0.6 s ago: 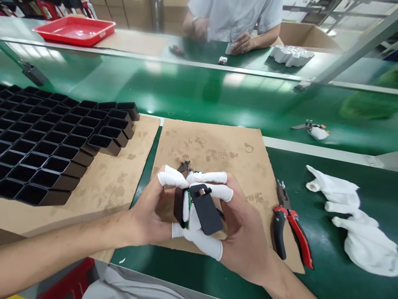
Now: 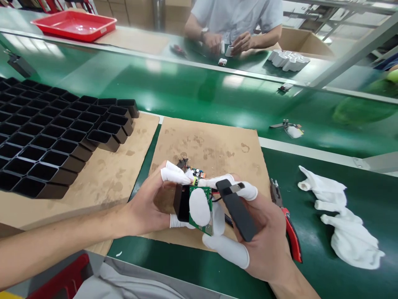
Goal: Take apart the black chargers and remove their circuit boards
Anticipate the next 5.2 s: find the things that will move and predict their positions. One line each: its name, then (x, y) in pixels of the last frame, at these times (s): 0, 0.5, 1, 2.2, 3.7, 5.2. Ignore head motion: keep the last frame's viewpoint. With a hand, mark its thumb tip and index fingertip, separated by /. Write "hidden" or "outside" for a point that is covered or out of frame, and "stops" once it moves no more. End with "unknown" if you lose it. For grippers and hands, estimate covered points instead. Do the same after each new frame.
black charger housing: (182, 203) (178, 203) (177, 203) (179, 200) (186, 182) (160, 165)
circuit board with black plug cap: (213, 208) (205, 212) (200, 210) (191, 197) (191, 159) (160, 146)
left hand: (198, 233)/(192, 188) (199, 233)/(191, 189) (197, 228)/(189, 189) (199, 233)/(188, 189) (187, 203)/(182, 174) (172, 167)/(163, 156)
right hand: (193, 243)/(215, 195) (188, 234)/(199, 195) (188, 226)/(194, 191) (182, 216)/(185, 177) (197, 186)/(192, 178) (225, 212)/(235, 207)

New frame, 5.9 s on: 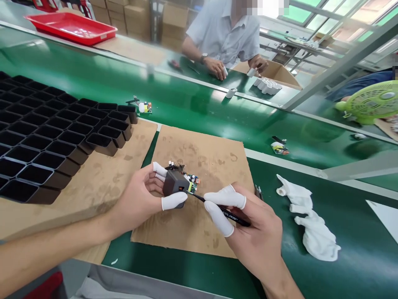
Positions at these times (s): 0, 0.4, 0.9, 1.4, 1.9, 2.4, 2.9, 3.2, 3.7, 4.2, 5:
black charger housing: (175, 185) (179, 186) (175, 179) (174, 184) (175, 187) (175, 189) (175, 187) (173, 182) (177, 188) (175, 252) (154, 262)
circuit board with black plug cap: (174, 169) (176, 167) (165, 159) (164, 160) (166, 163) (166, 165) (165, 164) (172, 163) (178, 165) (190, 216) (164, 257)
black tweezers: (221, 209) (217, 208) (202, 202) (196, 204) (196, 210) (196, 213) (196, 212) (219, 199) (224, 181) (220, 180) (220, 180)
left hand: (188, 195)/(172, 182) (192, 200)/(175, 182) (182, 188)/(171, 174) (177, 184)/(168, 181) (177, 187)/(170, 186) (178, 189)/(170, 190) (176, 190)/(168, 187) (177, 194)/(167, 177) (181, 203)/(173, 178) (172, 291)/(165, 215) (163, 277)/(160, 247)
right hand: (209, 202)/(202, 197) (207, 199)/(198, 198) (196, 191)/(193, 197) (188, 194)/(178, 186) (187, 199)/(190, 209) (187, 201)/(192, 213) (188, 199)/(187, 208) (210, 190)/(201, 184) (215, 182)/(210, 182) (174, 264)/(191, 238) (175, 273)/(164, 272)

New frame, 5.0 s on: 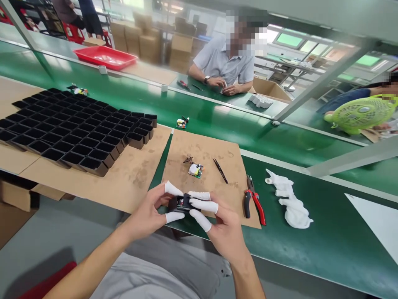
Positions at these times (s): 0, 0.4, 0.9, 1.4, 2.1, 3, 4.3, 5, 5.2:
black charger housing: (179, 204) (184, 204) (181, 203) (184, 201) (189, 204) (190, 203) (198, 197) (211, 199) (209, 198)
circuit board with black plug cap: (185, 202) (187, 203) (184, 203) (189, 201) (193, 203) (193, 202) (204, 196) hidden hidden
left hand: (185, 214)/(182, 200) (186, 212)/(187, 201) (181, 210)/(186, 203) (185, 207)/(193, 202) (191, 209)/(195, 198) (190, 208)/(196, 200) (184, 188)/(188, 182) (180, 185)/(183, 182) (182, 193)/(184, 183)
right hand: (193, 210)/(188, 202) (196, 212)/(185, 203) (201, 213)/(184, 208) (204, 211)/(192, 211) (201, 213)/(193, 202) (205, 217)/(192, 204) (204, 210)/(202, 194) (220, 198)/(207, 188) (219, 195)/(207, 185)

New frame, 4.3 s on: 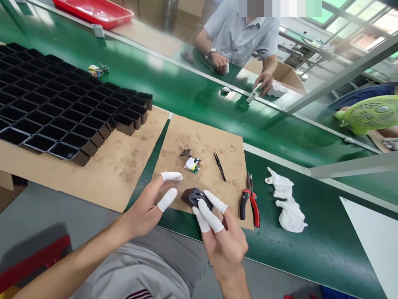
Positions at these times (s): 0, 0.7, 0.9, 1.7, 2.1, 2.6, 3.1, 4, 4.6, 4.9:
black charger housing: (193, 199) (208, 201) (205, 199) (188, 211) (182, 211) (177, 214) (179, 216) (180, 219) (180, 217) (183, 216)
circuit board with black plug cap: (200, 198) hidden hidden (199, 206) (191, 205) (190, 209) (186, 202) (195, 208) (196, 207) (199, 205)
left hand: (178, 188)/(183, 178) (173, 184)/(178, 178) (175, 193)/(179, 179) (189, 233)/(190, 196) (187, 228)/(184, 197) (181, 235)/(180, 201) (185, 235)/(180, 203) (179, 223)/(182, 202) (184, 218)/(182, 200) (186, 216)/(185, 200)
right hand: (198, 211)/(198, 199) (218, 201)/(204, 187) (217, 197)/(204, 183) (196, 191)/(201, 196) (210, 195)/(204, 191) (199, 218)/(195, 218) (213, 212)/(209, 206) (193, 227)/(195, 211) (192, 223)/(194, 211) (194, 220)/(199, 206)

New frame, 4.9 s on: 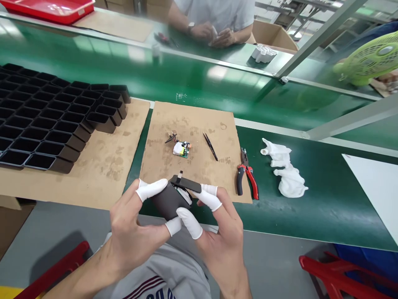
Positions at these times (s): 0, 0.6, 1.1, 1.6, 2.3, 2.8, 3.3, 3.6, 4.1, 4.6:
black charger housing: (170, 202) (170, 199) (166, 191) (161, 191) (159, 196) (160, 196) (160, 198) (160, 199) (160, 200) (157, 195)
circuit board with black plug cap: (185, 188) (185, 188) (178, 182) (175, 182) (173, 186) (173, 186) (174, 189) (174, 191) (175, 192) (170, 189)
black tweezers: (211, 147) (211, 147) (210, 148) (212, 170) (196, 209) (195, 209) (195, 210) (198, 212) (215, 213) (203, 178)
left hand: (175, 201)/(167, 185) (173, 199)/(167, 185) (169, 197)/(167, 180) (166, 196)/(163, 178) (165, 199)/(159, 179) (165, 200)/(158, 180) (166, 202)/(160, 182) (168, 206)/(158, 184) (167, 206)/(157, 182) (162, 198)/(151, 187)
right hand: (184, 204)/(184, 189) (180, 202)/(182, 194) (209, 154)/(209, 152) (214, 175)/(213, 176) (204, 216)/(197, 207) (201, 215)/(194, 205) (200, 214)/(193, 204) (200, 213)/(194, 211) (211, 204)/(205, 205) (192, 205)/(190, 198)

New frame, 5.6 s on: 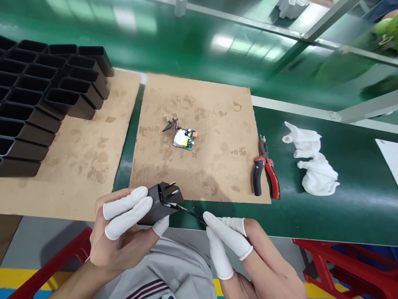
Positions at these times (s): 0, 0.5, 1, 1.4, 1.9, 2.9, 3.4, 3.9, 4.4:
black charger housing: (155, 206) (158, 206) (159, 207) (159, 210) (158, 209) (161, 211) (161, 213) (159, 212) (157, 206)
circuit board with black plug cap: (170, 194) (173, 198) (172, 197) (173, 198) (172, 198) (175, 201) (174, 203) (173, 201) (170, 193)
black tweezers: (200, 218) (202, 220) (204, 221) (205, 222) (205, 221) (207, 226) (208, 223) (207, 226) (205, 219)
left hand: (156, 206)/(147, 202) (158, 208)/(155, 204) (158, 206)/(157, 208) (160, 207)/(155, 206) (160, 210)/(151, 202) (155, 208)/(156, 212) (157, 212)/(154, 207) (159, 210)/(152, 213) (156, 204)/(150, 204)

